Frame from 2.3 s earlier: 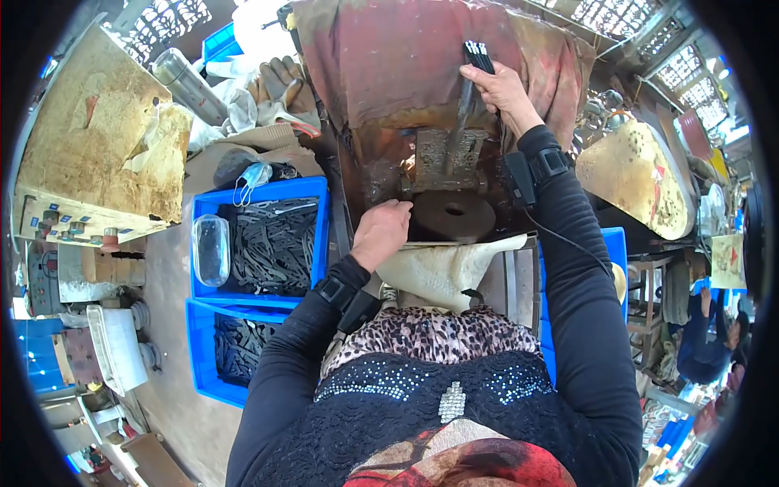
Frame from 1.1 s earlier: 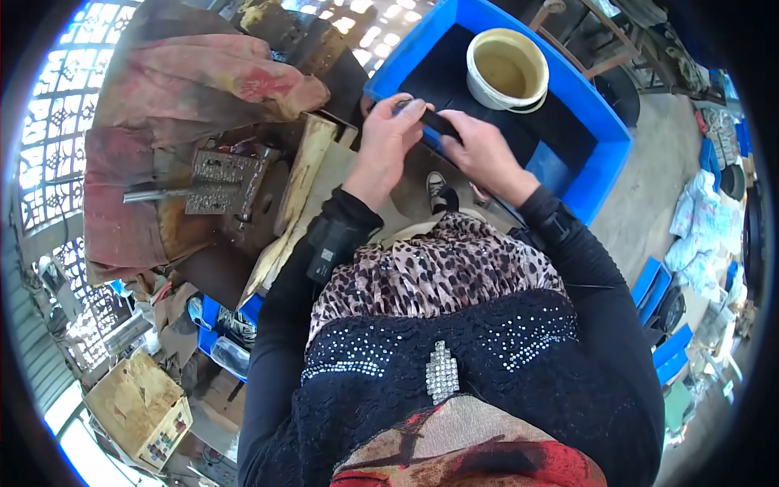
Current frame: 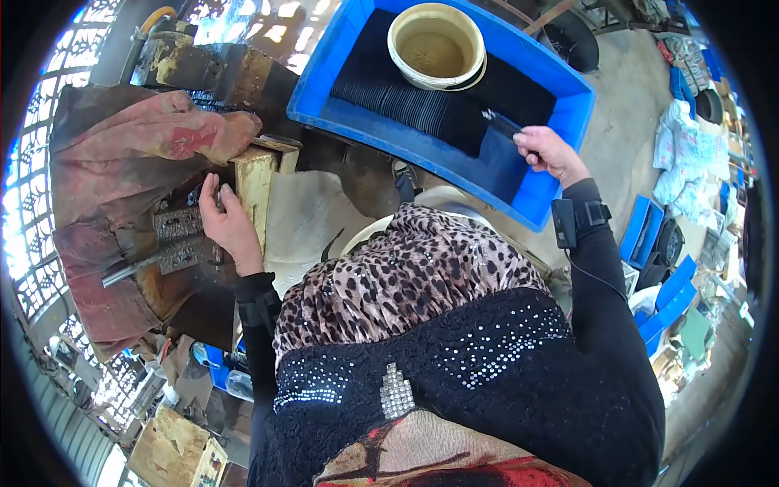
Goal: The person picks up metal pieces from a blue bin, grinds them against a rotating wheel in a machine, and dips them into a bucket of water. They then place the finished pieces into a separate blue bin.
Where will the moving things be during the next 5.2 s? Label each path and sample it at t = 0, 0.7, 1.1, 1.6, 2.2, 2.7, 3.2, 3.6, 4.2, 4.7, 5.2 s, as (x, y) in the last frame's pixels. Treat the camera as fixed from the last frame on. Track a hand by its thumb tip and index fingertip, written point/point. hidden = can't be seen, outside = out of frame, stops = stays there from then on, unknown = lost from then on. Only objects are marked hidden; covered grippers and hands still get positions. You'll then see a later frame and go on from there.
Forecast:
bundle of dark metal strips: (506, 127) (451, 42) (529, 99) (493, 129) hidden hidden hidden hidden hidden hidden hidden
right hand: (517, 144)/(521, 153) (460, 45)/(467, 48) (526, 106)/(528, 121) (485, 129)/(483, 137) (482, 140)/(494, 149) (489, 163)/(484, 121) (486, 156)/(488, 118) (488, 156)/(494, 114) (487, 151)/(507, 146) (447, 118)/(461, 125) (141, 216)/(140, 211)

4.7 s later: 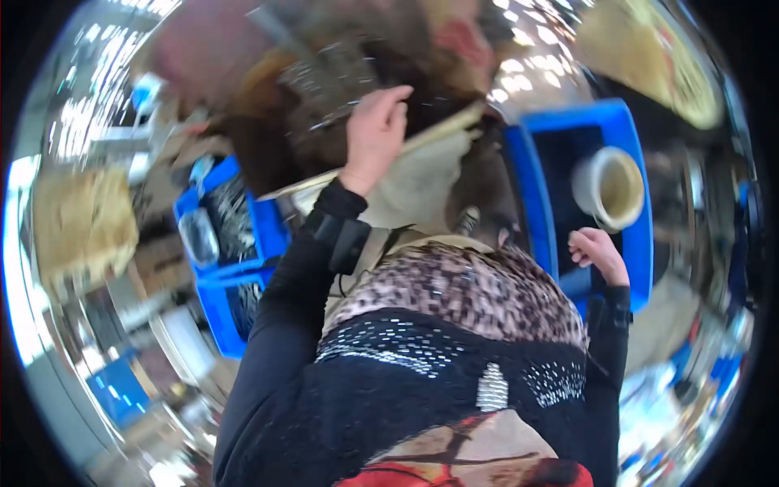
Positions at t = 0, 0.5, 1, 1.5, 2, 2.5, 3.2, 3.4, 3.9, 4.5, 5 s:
hinged metal clamp plate with lever handle: (326, 80) (349, 70) (357, 66) (364, 63) (371, 60) (361, 53) (368, 63) (364, 63) (361, 69) stops
left hand: (399, 107)/(405, 94) (296, 170)/(298, 157) (321, 166)/(327, 150) (295, 161)/(300, 143) (242, 235)/(242, 230) (271, 228)/(272, 223) (257, 242)/(256, 231) (254, 227)/(254, 214) (256, 229)/(259, 221) (256, 234)/(254, 227) (261, 236)/(258, 228)
right hand: (573, 233)/(573, 246) (334, 20)/(333, 17) (299, 5)/outside (329, 4)/(342, 10) outside outside outside outside outside outside outside

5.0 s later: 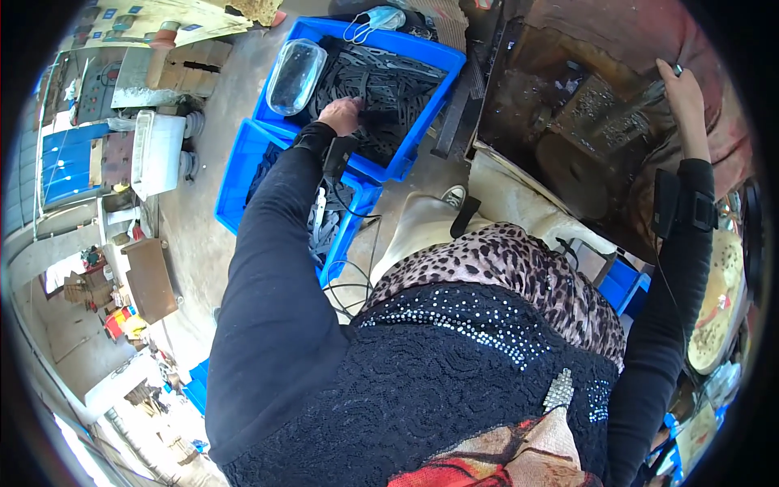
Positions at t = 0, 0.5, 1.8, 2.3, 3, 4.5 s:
hinged metal clamp plate with lever handle: (605, 122) (598, 120) (606, 162) (603, 168) stops
left hand: (361, 119)/(361, 108) (365, 126)/(371, 121) (522, 98)/(534, 97) (523, 111)/(513, 106) (574, 143)/(588, 137) (570, 143)/(573, 146)
right hand: (658, 54)/(673, 77) (650, 49)/(666, 69) (561, 220)/(568, 221) (542, 239)/(555, 217) (628, 146)/(616, 144) (611, 142)/(605, 144)

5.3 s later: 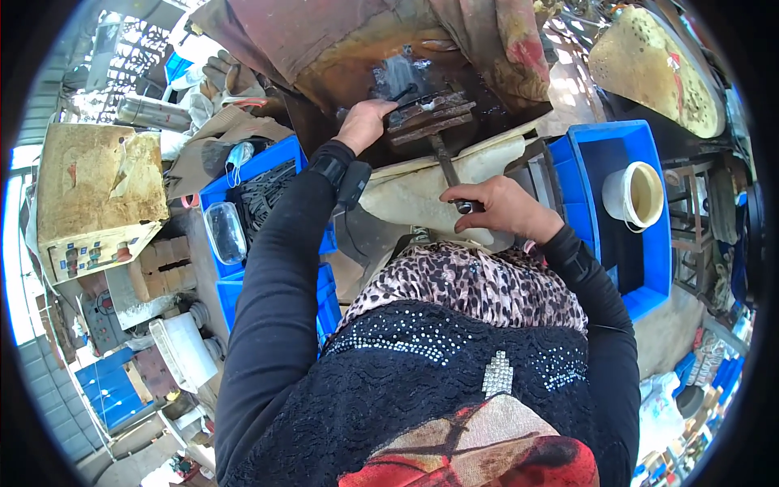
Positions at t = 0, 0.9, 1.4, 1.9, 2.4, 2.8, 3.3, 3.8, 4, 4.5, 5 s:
hinged metal clamp plate with lever handle: (431, 124) (419, 99) (420, 71) (422, 65) (406, 64) stops
dark flat metal strip: (467, 206) (459, 100) outside outside (498, 81) (487, 87) (465, 85) (441, 84) (442, 79) stops
dark flat metal strip: (408, 100) (386, 80) hidden hidden hidden hidden hidden hidden hidden hidden hidden
thin dark metal strip: hidden (360, 103) (364, 96) (371, 94) (366, 103) (357, 106) (346, 107) (326, 114) (325, 112) (327, 118) (330, 118)
left hand: (383, 115)/(398, 105) (366, 137)/(366, 108) (376, 135)/(372, 104) (381, 134)/(377, 104) (376, 142)/(374, 110) (366, 139)/(365, 113) (349, 139)/(350, 119) (328, 134)/(330, 121) stops
right hand: (460, 229)/(448, 198) (447, 118)/(436, 100) outside outside (494, 90)/(501, 100) (493, 96)/(500, 100) (471, 94)/(480, 97) (454, 95)/(457, 95) stops

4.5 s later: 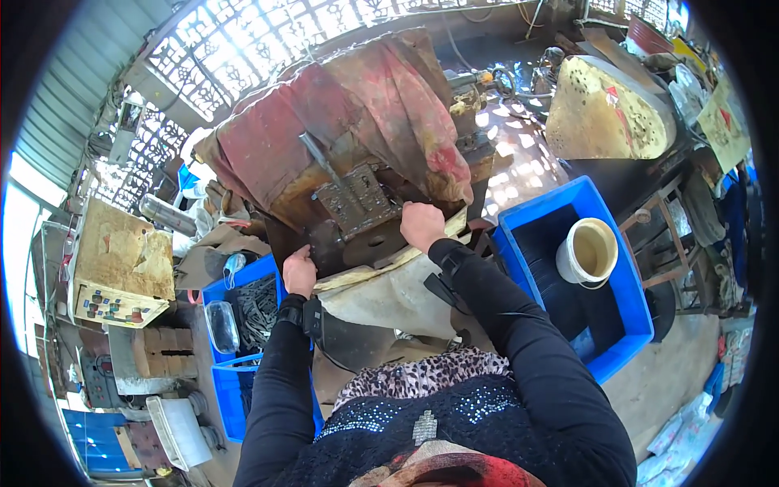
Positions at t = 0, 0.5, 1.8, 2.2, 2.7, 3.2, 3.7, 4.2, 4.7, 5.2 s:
dark flat metal strip: (397, 203) (399, 203) (404, 201) (405, 197) (405, 198) (413, 206) (419, 203) (419, 201) (420, 196) (418, 191)
left hand: (304, 258)/(306, 245) (307, 259)/(309, 248) (307, 258)/(311, 245) (308, 259)/(311, 246) (308, 257)/(311, 243) (318, 258)/(317, 245) (322, 255)/(319, 243) (319, 253)/(316, 241) stops
right hand: (407, 217)/(410, 216) (409, 215)/(411, 214) (414, 214)/(417, 213) (417, 213)/(419, 210) (418, 212)/(420, 209) (422, 217)/(427, 211) (427, 216)/(433, 210) (425, 209)/(433, 206) (426, 207)/(433, 204) (422, 202)/(431, 200)

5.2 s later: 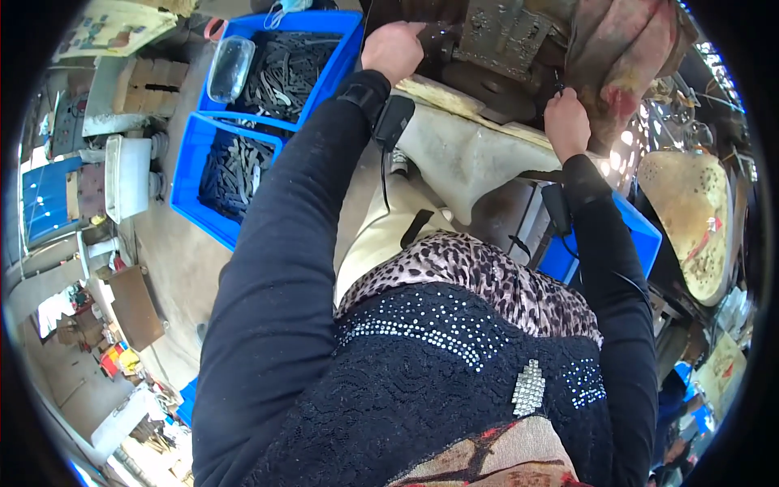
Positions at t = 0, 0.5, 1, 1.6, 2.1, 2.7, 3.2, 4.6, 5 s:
dark flat metal strip: (559, 83) (559, 81) (559, 81) (562, 79) (563, 83) (562, 81) (558, 81) (550, 82) outside
left hand: (414, 37)/(423, 27) (412, 39)/(421, 30) (397, 34)/(409, 26) (399, 37)/(411, 28) (400, 36)/(414, 27) (398, 36)/(411, 26) (397, 34)/(409, 25) (412, 35)/(420, 22) (411, 43)/(418, 31)
right hand: (555, 94)/(560, 100) (556, 96)/(561, 99) (555, 96)/(561, 98) (558, 95)/(561, 97) (563, 97)/(561, 99) (564, 97)/(562, 99) (555, 95)/(560, 98) (549, 97)/(555, 100) outside

